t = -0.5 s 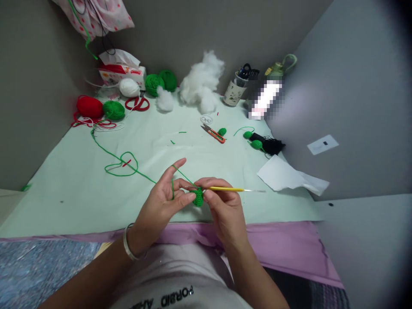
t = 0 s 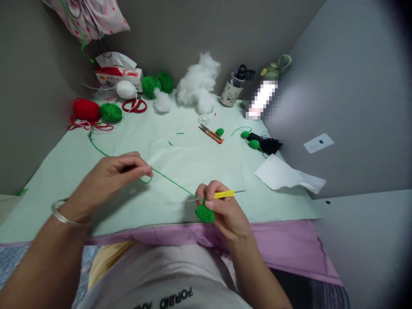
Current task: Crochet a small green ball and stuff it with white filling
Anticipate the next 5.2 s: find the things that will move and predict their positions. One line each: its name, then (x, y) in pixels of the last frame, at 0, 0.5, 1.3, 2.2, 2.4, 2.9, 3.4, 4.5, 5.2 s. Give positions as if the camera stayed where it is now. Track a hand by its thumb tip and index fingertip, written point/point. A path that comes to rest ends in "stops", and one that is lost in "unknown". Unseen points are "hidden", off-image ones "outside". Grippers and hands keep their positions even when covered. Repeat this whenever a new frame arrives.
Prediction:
yellow-handled crochet hook: (221, 195) (229, 196) (235, 202) (238, 214) (242, 201) (242, 195) (245, 199) (238, 187) (236, 228)
small green crochet piece with trailing yarn: (205, 213) (204, 213) (202, 194) (205, 200) (202, 196) (198, 197) (193, 197) (195, 200) (189, 194)
left hand: (152, 164)/(149, 176) (183, 163)/(171, 197) (210, 204)/(205, 168) (206, 199)/(197, 160) (203, 194)/(199, 163) (200, 192)/(198, 164) (194, 193)/(195, 165) stops
right hand: (204, 203)/(211, 201) (205, 201)/(213, 202) (207, 190)/(211, 191) (213, 197)/(208, 193) (220, 191)/(214, 190) (223, 190)/(214, 191) (220, 196)/(208, 198) (222, 186)/(210, 191) (204, 208)/(191, 203)

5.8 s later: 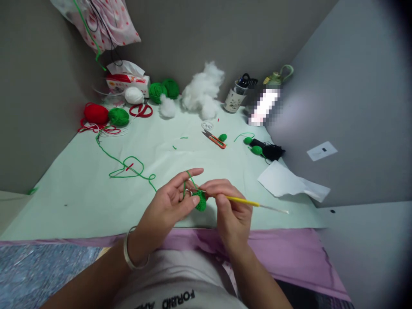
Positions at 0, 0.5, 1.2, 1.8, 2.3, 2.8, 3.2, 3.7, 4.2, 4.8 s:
yellow-handled crochet hook: (239, 200) (239, 223) (239, 192) (240, 195) (245, 195) (251, 204) (253, 207) (245, 233) (226, 247) (216, 238)
small green crochet piece with trailing yarn: (200, 201) (201, 206) (191, 209) (199, 202) (198, 203) (198, 203) (198, 204) (196, 201) (200, 200) (197, 203)
left hand: (204, 195)/(204, 170) (205, 197)/(205, 174) (201, 201)/(212, 180) (205, 200)/(205, 174) (201, 199)/(202, 176) (201, 200)/(202, 178) (200, 202)/(203, 179) (194, 200)/(203, 182) (206, 201)/(206, 176) (203, 196)/(204, 176)
right hand: (219, 193)/(207, 194) (212, 205)/(204, 199) (228, 190)/(219, 196) (223, 191)/(214, 194) (229, 192)/(218, 197) (229, 201)/(216, 204) (231, 204)/(218, 207) (214, 217)/(202, 213) (204, 211)/(197, 206) (203, 207)/(196, 198)

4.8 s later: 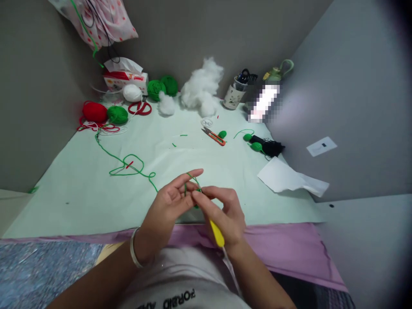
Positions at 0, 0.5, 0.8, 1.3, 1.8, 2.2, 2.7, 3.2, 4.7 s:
yellow-handled crochet hook: (216, 233) (240, 191) (242, 186) (239, 219) (233, 222) (223, 232) (247, 197) (241, 189) (238, 190)
small green crochet piece with trailing yarn: (198, 199) (202, 200) (199, 199) (195, 194) (193, 187) (194, 189) (192, 197) (197, 201) (202, 199)
left hand: (203, 192)/(204, 173) (203, 194)/(209, 179) (202, 195)/(205, 176) (195, 193)/(203, 178) (191, 188)/(200, 173) (195, 189)/(196, 168) (196, 191)/(201, 175) (203, 197)/(208, 171) (204, 191)/(206, 171)
right hand: (203, 203)/(196, 194) (220, 187)/(211, 188) (228, 183)/(218, 190) (212, 205)/(201, 204) (205, 207)/(195, 201) (199, 204)/(192, 194) (226, 193)/(215, 194) (223, 188)/(214, 191) (220, 186)/(212, 187)

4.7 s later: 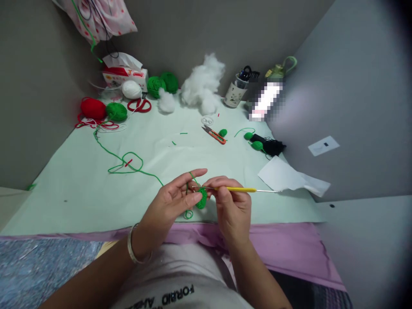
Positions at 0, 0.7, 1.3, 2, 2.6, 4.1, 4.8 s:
yellow-handled crochet hook: (238, 190) (244, 191) (238, 192) (260, 188) (249, 195) (253, 218) (251, 217)
small green crochet piece with trailing yarn: (202, 198) (198, 198) (201, 199) (188, 192) (198, 200) (199, 202) (197, 204)
left hand: (203, 190)/(206, 170) (202, 188)/(201, 167) (205, 190)/(205, 168) (194, 184)/(195, 166) (201, 188)/(200, 187) (203, 190)/(200, 189) (200, 188)/(199, 193)
right hand: (219, 185)/(212, 186) (221, 188)/(213, 189) (219, 186)/(211, 187) (240, 184)/(230, 187) (225, 191)/(222, 191) (223, 204)/(216, 200) (219, 204)/(212, 201)

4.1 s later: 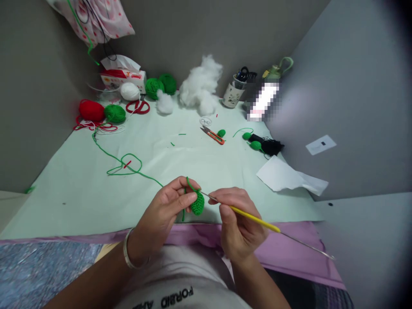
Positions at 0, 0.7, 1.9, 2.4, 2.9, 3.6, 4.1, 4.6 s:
yellow-handled crochet hook: (252, 218) (249, 217) (247, 190) (250, 196) (250, 197) stops
left hand: (202, 191)/(198, 190) (199, 188)/(197, 194) (202, 193)/(204, 184) (202, 192)/(203, 185) (202, 193)/(204, 183) (199, 193)/(202, 186) (199, 194)/(197, 196) (199, 192)/(195, 195)
right hand: (222, 204)/(215, 200) (218, 204)/(211, 202) (229, 187)/(223, 189) (227, 193)/(221, 194) stops

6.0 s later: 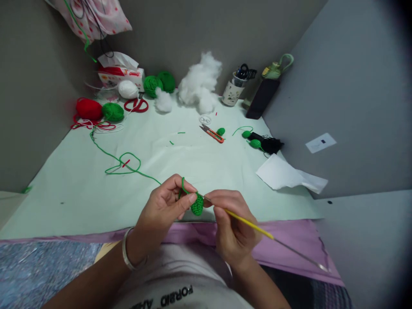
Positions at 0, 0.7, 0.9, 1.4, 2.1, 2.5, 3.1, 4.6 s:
yellow-handled crochet hook: (247, 222) (256, 200) (256, 202) (255, 205) (254, 207) (254, 208) (252, 209) (234, 208)
left hand: (198, 192)/(192, 196) (204, 195)/(200, 191) (204, 194)/(199, 193) (202, 192)/(199, 193) (201, 191)/(199, 194) (201, 188)/(199, 195) (201, 188)/(199, 195) (204, 200)/(194, 163)
right hand: (215, 206)/(208, 203) (230, 193)/(224, 193) (230, 196)/(223, 197) (228, 197)/(222, 196) (226, 200)/(220, 199) (227, 200)/(221, 198) (223, 202)/(217, 202) (206, 200)/(201, 196)

